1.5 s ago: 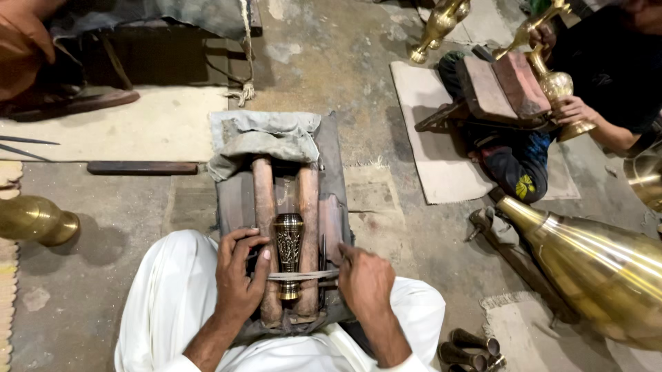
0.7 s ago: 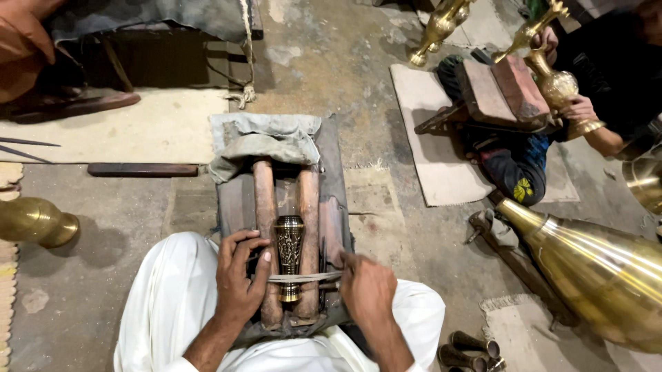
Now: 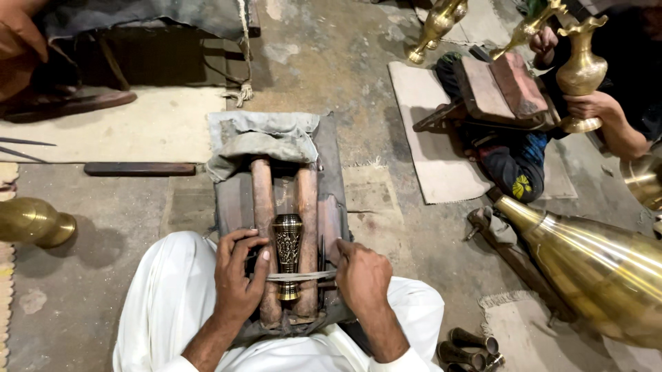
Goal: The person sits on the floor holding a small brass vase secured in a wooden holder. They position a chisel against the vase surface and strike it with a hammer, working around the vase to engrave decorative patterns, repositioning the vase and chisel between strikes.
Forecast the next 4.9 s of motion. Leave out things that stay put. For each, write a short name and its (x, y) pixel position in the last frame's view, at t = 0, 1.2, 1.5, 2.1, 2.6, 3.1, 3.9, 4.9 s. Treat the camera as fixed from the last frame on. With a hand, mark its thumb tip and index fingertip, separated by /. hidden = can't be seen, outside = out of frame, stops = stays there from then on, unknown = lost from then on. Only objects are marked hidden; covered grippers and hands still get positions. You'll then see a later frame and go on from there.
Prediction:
thin shiny steel chisel: (337, 246) (340, 228) (318, 271) (304, 285) (306, 282) (342, 259) (336, 247) (338, 262)
left hand: (264, 253)/(262, 242) (264, 252)/(263, 242) (270, 256)/(266, 246) (301, 287)/(301, 281) (279, 270)/(288, 273) (283, 295)/(275, 269) stops
right hand: (347, 263)/(341, 250) (345, 237)/(340, 221) (331, 269)/(319, 263) (310, 294)/(299, 290) (321, 293)/(312, 277) (348, 270)/(343, 254) (347, 261)/(339, 248) (347, 269)/(338, 253)

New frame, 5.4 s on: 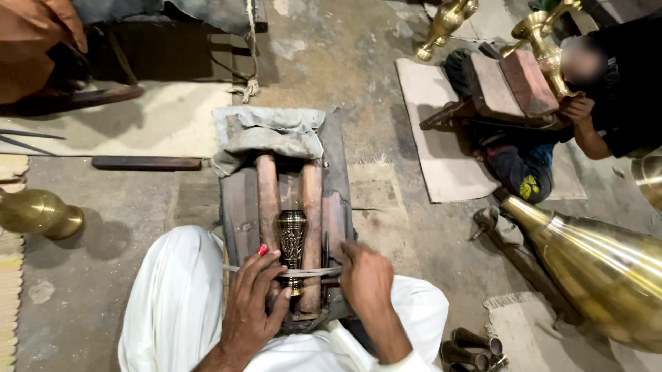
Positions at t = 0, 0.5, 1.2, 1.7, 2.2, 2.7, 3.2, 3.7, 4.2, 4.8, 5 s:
thin shiny steel chisel: (342, 249) (340, 242) (342, 225) (301, 282) (243, 228) (256, 222) stops
dark steel chisel: (328, 249) (328, 249) (328, 249) (328, 249) (327, 245) (340, 234) (323, 285) (323, 289) (317, 298) (347, 272) (343, 271)
left hand: (285, 290)/(280, 269) (286, 290)/(281, 267) (286, 289)/(281, 267) (304, 299)/(301, 274) (248, 241)/(238, 221) (263, 243)/(256, 228) (311, 270)/(316, 262) (309, 281)/(313, 273) (306, 279)/(309, 275) (310, 279)/(309, 264) (314, 285)/(315, 266)
right hand: (351, 260)/(343, 248) (350, 258)/(343, 247) (349, 235)/(341, 223) (308, 283)/(310, 279) (326, 249)/(335, 250) (353, 231)/(354, 226) (330, 274)/(327, 263) (327, 275)/(325, 268) (327, 285)/(315, 275) (348, 283)/(352, 255) (341, 283)/(347, 254)

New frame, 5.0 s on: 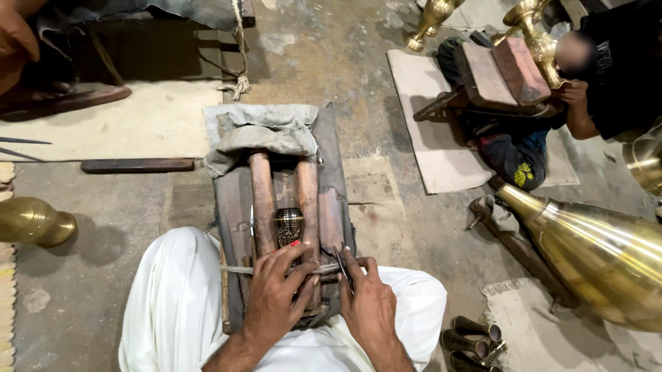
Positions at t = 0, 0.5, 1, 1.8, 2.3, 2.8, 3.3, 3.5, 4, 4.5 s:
dark steel chisel: (342, 267) (340, 261) (341, 262) (338, 233) (337, 234) (337, 245) (336, 229) (339, 244) (337, 228) (341, 251)
left hand: (314, 281)/(313, 262) (314, 281)/(312, 265) (313, 281)/(312, 265) (311, 283)/(311, 270) (295, 282)/(293, 270) (231, 219)/(238, 216) (236, 214)/(249, 217) (230, 214)/(246, 217) (233, 214)/(248, 217) (230, 209)/(244, 206)
right hand: (341, 278)/(345, 249) (342, 278)/(346, 248) (341, 272)/(345, 239) (341, 250)/(341, 226) (341, 253)/(343, 226) (342, 254)/(341, 226) (343, 251)/(344, 226) (344, 253)/(341, 228) (341, 247)/(342, 222) (345, 258)/(343, 226)

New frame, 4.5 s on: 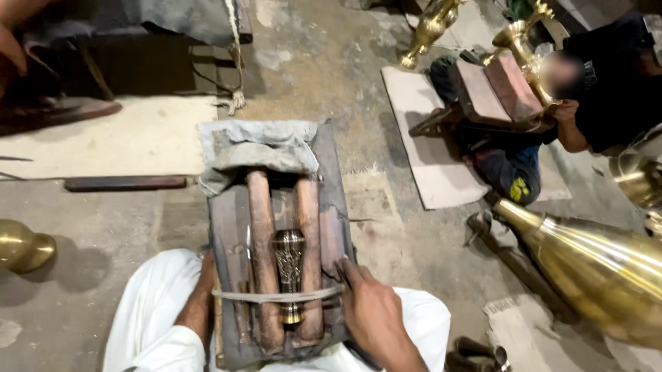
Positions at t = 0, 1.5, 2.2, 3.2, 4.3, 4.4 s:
dark steel chisel: (341, 272) (336, 245) (336, 250) (340, 267) (338, 244) (336, 240)
left hand: (224, 228)/(238, 224) (228, 230)/(243, 230) (229, 233)/(242, 232) stops
right hand: (345, 279)/(343, 245) (342, 266)/(340, 241) (342, 267)/(341, 244) (347, 274)/(342, 242) (343, 262)/(339, 242) (343, 262)/(342, 241)

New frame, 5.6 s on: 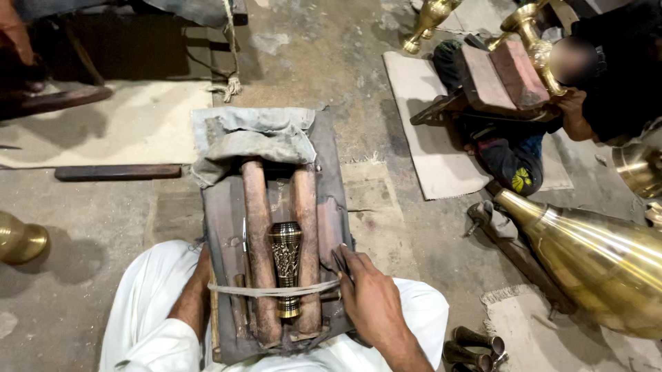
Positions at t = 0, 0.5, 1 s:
dark steel chisel: (340, 262) (336, 238) (345, 234)
right hand: (341, 273)/(343, 245) (338, 253)/(340, 229) (326, 261)/(348, 223)

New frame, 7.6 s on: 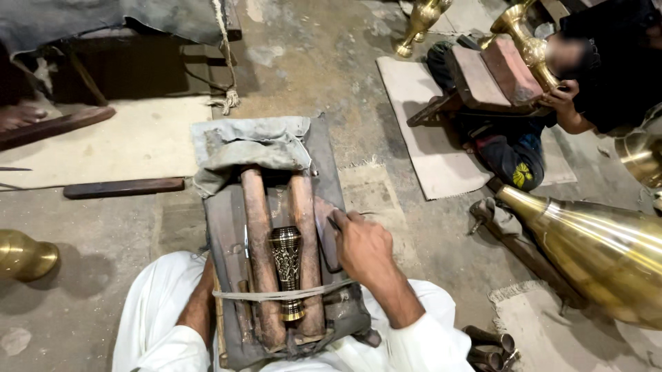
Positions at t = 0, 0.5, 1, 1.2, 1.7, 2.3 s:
dark steel chisel: (334, 222) (345, 250) (339, 231) (343, 242) stops

